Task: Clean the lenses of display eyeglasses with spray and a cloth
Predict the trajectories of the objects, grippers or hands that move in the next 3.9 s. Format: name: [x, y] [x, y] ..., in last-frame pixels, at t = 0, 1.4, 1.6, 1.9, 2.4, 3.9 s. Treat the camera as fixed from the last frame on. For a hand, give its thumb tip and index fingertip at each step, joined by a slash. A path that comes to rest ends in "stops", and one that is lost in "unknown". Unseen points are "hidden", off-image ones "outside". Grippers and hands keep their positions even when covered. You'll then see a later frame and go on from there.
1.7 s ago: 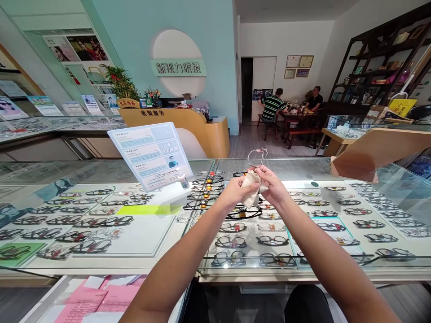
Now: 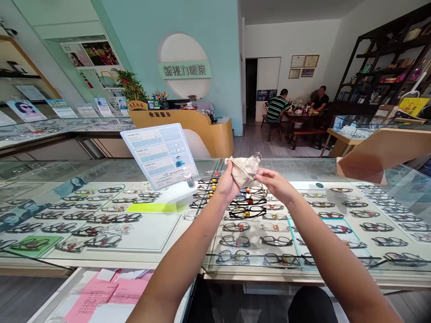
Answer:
clear-framed eyeglasses: [256, 163] [253, 171] [255, 170] [252, 171] [256, 170] [252, 174]
left hand: [232, 159]/[247, 158] [247, 164]/[248, 168] unknown
right hand: [257, 177]/[260, 179] [252, 180]/[255, 184] [253, 179]/[257, 183] [252, 181]/[255, 186] [257, 176]/[260, 180] [251, 184]/[247, 185]

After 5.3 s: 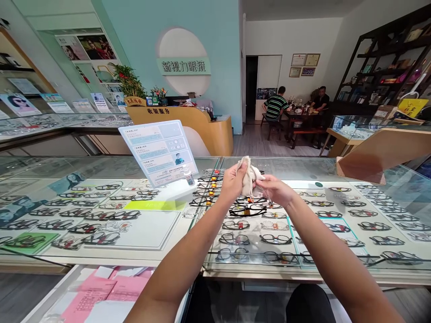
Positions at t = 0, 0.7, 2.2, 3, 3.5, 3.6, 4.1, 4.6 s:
clear-framed eyeglasses: [257, 176] [263, 167] [252, 145] [265, 110] [261, 114] stops
beige cleaning cloth: [247, 175] [238, 168] [215, 135] [219, 121] [219, 125] [219, 125] [223, 124] [222, 122]
left hand: [249, 163]/[250, 173] [224, 153]/[231, 160] [243, 154]/[238, 118] [250, 126]/[229, 97] [246, 127]/[229, 105] [245, 126]/[229, 106] [248, 124]/[231, 108] [248, 123]/[232, 107]
right hand: [256, 182]/[252, 186] [268, 168]/[267, 171] [259, 133]/[255, 154] [281, 128]/[300, 98] [277, 128]/[294, 104] [277, 128]/[293, 106] [274, 127]/[286, 107] [273, 130]/[282, 115]

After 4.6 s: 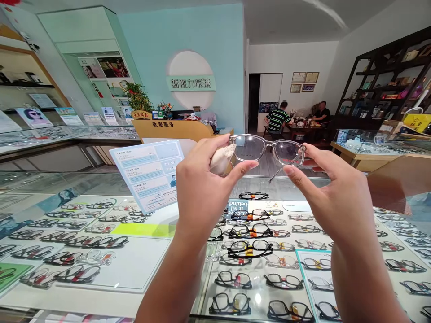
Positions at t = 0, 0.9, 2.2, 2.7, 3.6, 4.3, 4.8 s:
clear-framed eyeglasses: [269, 149] [273, 147] [273, 145] [270, 143] [279, 145] [281, 148] [281, 149]
beige cleaning cloth: [222, 158] [226, 157] [230, 159] stops
left hand: [255, 160]/[235, 139] [262, 160]/[237, 140] [266, 164]/[232, 136] [266, 161]/[232, 127] [272, 163]/[237, 127] [274, 163]/[242, 128] [274, 173]/[242, 129]
right hand: [287, 168]/[297, 146] [290, 164]/[302, 141] [292, 163]/[304, 131] [297, 160]/[305, 132] [330, 142]/[318, 136] [330, 145]/[317, 137] [330, 145]/[324, 138]

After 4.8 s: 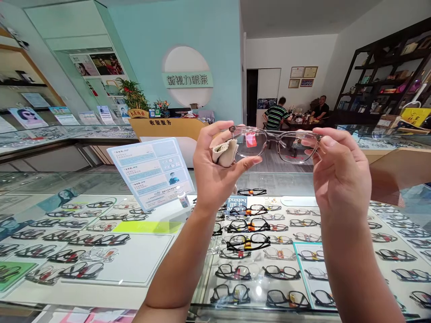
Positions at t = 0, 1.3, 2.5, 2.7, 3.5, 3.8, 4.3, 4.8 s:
clear-framed eyeglasses: [273, 144] [289, 138] [247, 187] hidden hidden hidden hidden hidden
beige cleaning cloth: [224, 153] [249, 185] [201, 175] [205, 182] [209, 193] [203, 196] [225, 177] [242, 166]
black-framed eyeglasses: [252, 191] [252, 191] [252, 191] [249, 191] [242, 190] [245, 183] [226, 163] [245, 139]
left hand: [267, 167]/[235, 125] [261, 143]/[281, 163] [231, 170]/[209, 183] [233, 181]/[212, 193] [234, 193]/[214, 203] [227, 192]/[208, 206] [224, 180]/[234, 171] [250, 165]/[247, 173]
right hand: [321, 139]/[315, 133] [274, 171]/[278, 141] [249, 196]/[253, 190] [245, 202]/[248, 196] [250, 193]/[250, 197] [253, 188]/[253, 191] [251, 175]/[241, 169] [261, 173]/[247, 158]

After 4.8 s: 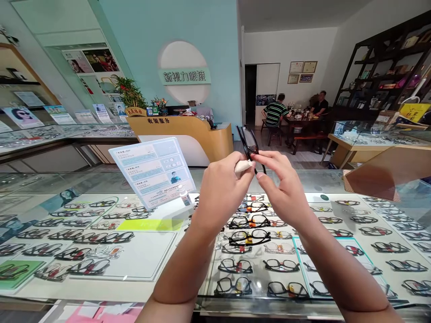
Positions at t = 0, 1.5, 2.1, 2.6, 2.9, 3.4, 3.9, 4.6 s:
beige cleaning cloth: [243, 166] [235, 190] [247, 196] [244, 200] [240, 198] [171, 188] [166, 217] [166, 226]
black-framed eyeglasses: [250, 147] [254, 187] [263, 193] [282, 181] [292, 179] [291, 181] [288, 186] [282, 191]
small white spray bottle: [186, 197] [186, 197] [186, 197] [186, 197] [186, 197] [186, 197] [184, 198] [250, 196]
left hand: [251, 165]/[248, 172] [244, 182]/[245, 178] [248, 193]/[255, 185] [255, 194]/[256, 187] [250, 189]/[247, 185] [181, 187]/[178, 180] [192, 196]/[184, 195] [247, 182]/[254, 193]
right hand: [261, 173]/[249, 158] [264, 198]/[262, 199] [269, 202]/[266, 201] [289, 183]/[287, 182] [296, 178]/[294, 180] [295, 180]/[293, 181] [296, 182]/[293, 184] [285, 192]/[285, 191]

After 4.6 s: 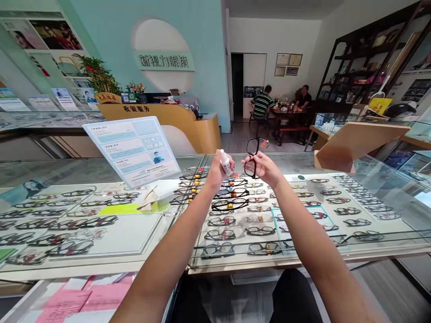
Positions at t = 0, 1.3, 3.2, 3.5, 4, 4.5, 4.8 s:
beige cleaning cloth: [148, 201] [148, 201] [148, 201] [148, 195] [151, 195] [162, 156] [227, 133]
black-framed eyeglasses: [253, 157] [235, 166] [258, 153] [257, 154] [254, 156] [255, 154] [260, 151]
small white spray bottle: [226, 163] [224, 164] [115, 192] stops
left hand: [221, 149]/[230, 162] [228, 158]/[227, 168] [130, 193]/[100, 188] [156, 197]/[144, 200] [156, 193]/[146, 202] [161, 157]/[158, 156] [228, 130]/[228, 129]
right hand: [254, 157]/[256, 159] [236, 165]/[240, 169] [261, 151]/[259, 152] [259, 151]/[258, 153] [256, 153]/[255, 155] [258, 151]/[258, 153] [263, 148]/[263, 151]

